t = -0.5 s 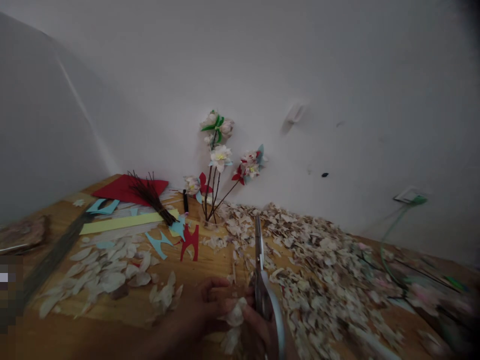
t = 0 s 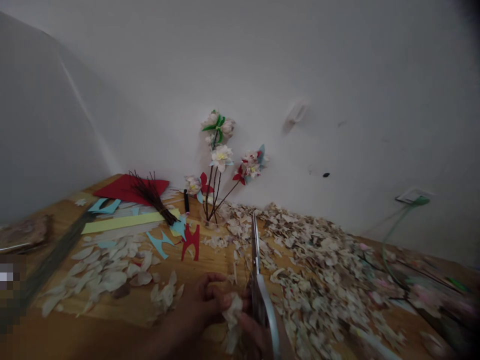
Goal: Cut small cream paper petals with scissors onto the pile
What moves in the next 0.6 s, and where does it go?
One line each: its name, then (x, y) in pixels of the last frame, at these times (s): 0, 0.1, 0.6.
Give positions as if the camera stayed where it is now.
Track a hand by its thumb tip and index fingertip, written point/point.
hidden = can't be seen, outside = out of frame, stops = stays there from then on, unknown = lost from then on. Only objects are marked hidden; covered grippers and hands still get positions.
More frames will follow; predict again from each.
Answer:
silver scissors with white handles: (257, 275) (256, 275) (269, 275)
right hand: (241, 310)/(241, 296) (240, 310)/(242, 297) (248, 301)/(252, 292)

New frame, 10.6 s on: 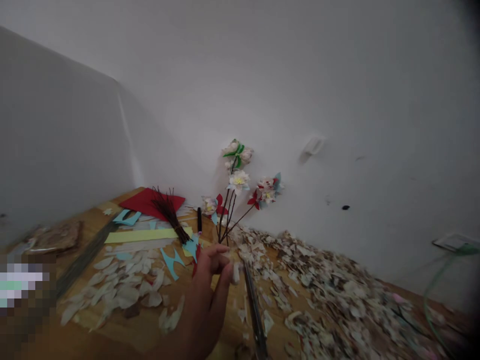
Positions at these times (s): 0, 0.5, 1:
silver scissors with white handles: hidden (307, 315) (275, 291)
cream paper petal: (235, 272) (252, 333) (250, 336)
left hand: (229, 263)/(227, 254) (266, 340)/(264, 323) (256, 300)/(255, 307)

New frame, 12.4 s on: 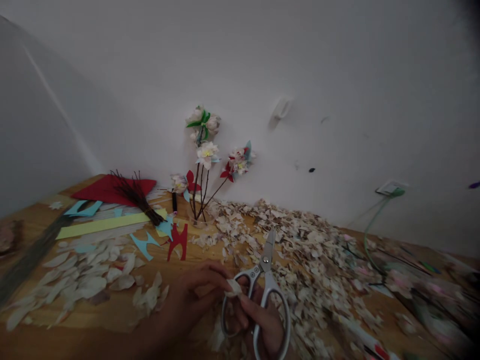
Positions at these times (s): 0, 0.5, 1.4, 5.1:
silver scissors with white handles: (266, 263) (272, 263) (271, 263) (286, 300)
cream paper petal: (233, 288) (231, 295) (231, 304) hidden
left hand: (226, 287)/(231, 292) (230, 283)/(224, 272) (230, 292)/(226, 275) outside
right hand: (243, 294)/(238, 284) (241, 291)/(241, 281) (239, 293)/(239, 289) (275, 326)/(282, 316)

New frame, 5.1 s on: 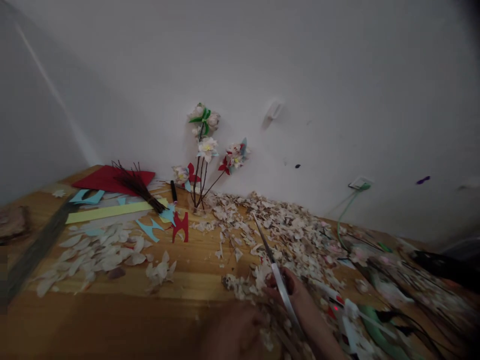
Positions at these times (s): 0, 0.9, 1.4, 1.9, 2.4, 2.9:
silver scissors with white handles: (275, 267) (299, 256) (275, 239) (257, 226) (242, 239) (233, 246)
heap of cream paper scraps: (251, 292) (273, 272) (273, 272) (252, 258) (250, 278) hidden
right hand: (265, 285)/(271, 279) (292, 264)/(294, 266) unknown

